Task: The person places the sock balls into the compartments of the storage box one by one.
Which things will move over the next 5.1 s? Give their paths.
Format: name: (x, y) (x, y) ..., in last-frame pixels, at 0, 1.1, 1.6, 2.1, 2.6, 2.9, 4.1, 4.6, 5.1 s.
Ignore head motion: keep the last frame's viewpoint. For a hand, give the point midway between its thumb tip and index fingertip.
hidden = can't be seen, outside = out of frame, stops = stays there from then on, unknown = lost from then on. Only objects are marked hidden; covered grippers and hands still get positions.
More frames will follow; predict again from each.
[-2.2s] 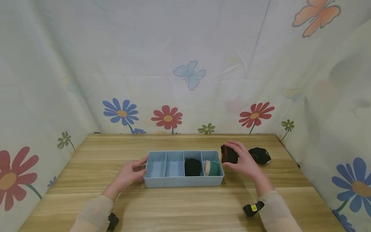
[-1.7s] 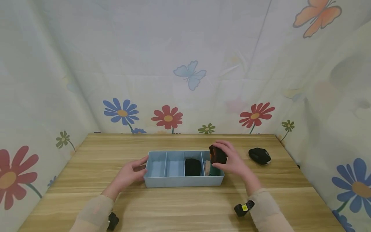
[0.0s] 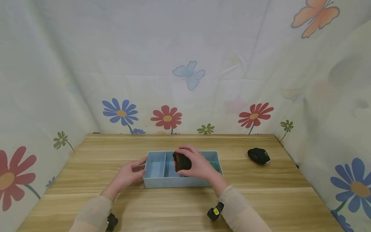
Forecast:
dark brown sock ball: (182, 162) (173, 163) (172, 164) (173, 167) stops
right hand: (174, 161) (166, 161) (165, 162) (168, 161) (173, 164) (176, 164) (199, 159) (211, 157) (221, 157)

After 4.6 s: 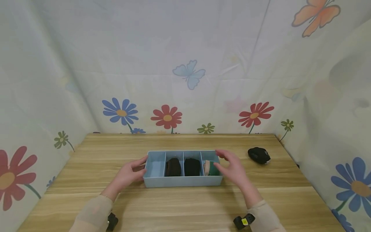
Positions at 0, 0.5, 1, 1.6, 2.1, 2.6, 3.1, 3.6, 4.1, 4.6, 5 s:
right hand: (211, 156) (221, 157) (233, 156) (244, 153) (250, 151) (252, 152) (253, 154) (252, 154) (251, 155) stops

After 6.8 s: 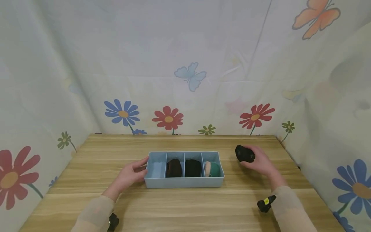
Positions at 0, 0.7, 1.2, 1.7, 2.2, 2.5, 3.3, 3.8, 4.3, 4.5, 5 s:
black sock ball with gray markings: (245, 154) (234, 149) (223, 149) (210, 152) (198, 154) (191, 157) (177, 162) (166, 162) (160, 163) (157, 163) (155, 163)
right hand: (237, 153) (227, 148) (216, 148) (204, 151) (192, 154) (186, 157) (171, 161) (161, 162) (155, 162) (153, 162) (151, 161)

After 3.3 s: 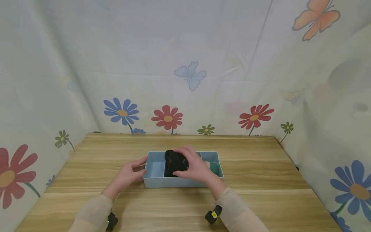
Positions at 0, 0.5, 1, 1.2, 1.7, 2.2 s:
black sock ball with gray markings: (176, 161) (166, 161) (159, 163) (156, 163) (154, 162) hidden
right hand: (171, 161) (160, 161) (154, 161) (153, 161) (151, 161) unknown

